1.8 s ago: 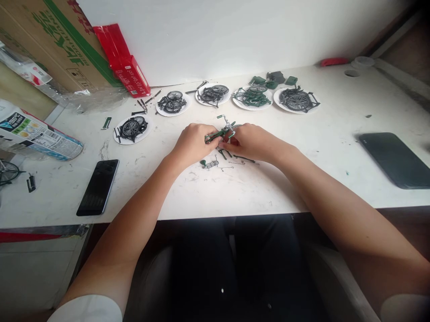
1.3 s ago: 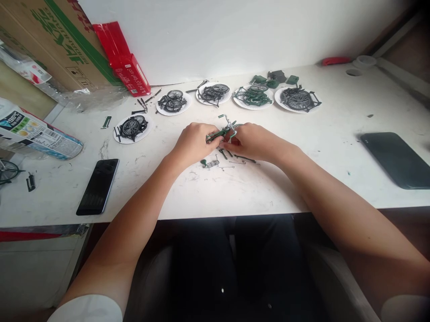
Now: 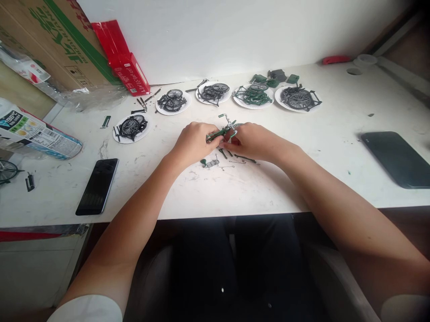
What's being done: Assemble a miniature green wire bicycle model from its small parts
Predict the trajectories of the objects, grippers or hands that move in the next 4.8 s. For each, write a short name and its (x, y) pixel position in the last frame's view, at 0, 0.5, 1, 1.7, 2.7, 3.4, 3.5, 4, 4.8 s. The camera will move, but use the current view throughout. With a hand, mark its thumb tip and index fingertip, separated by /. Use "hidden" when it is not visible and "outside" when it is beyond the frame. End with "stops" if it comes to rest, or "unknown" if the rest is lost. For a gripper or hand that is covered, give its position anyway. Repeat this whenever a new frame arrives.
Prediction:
miniature green bicycle model: (223, 131) (223, 132) (223, 131) (220, 126) (211, 122) (212, 123) stops
left hand: (223, 138)/(216, 144) (222, 139)/(216, 145) (222, 139)/(215, 145) (221, 131)/(217, 135) (225, 120)/(218, 122) (225, 121)/(218, 124) (225, 121)/(219, 124) (225, 123)/(218, 123) (225, 130)/(219, 121)
right hand: (220, 146)/(228, 146) (220, 146)/(227, 146) (221, 146)/(228, 147) (223, 135)/(227, 141) (220, 120)/(223, 135) (220, 121)/(228, 136) (221, 120)/(227, 138) (224, 117)/(232, 133) (226, 111)/(230, 131)

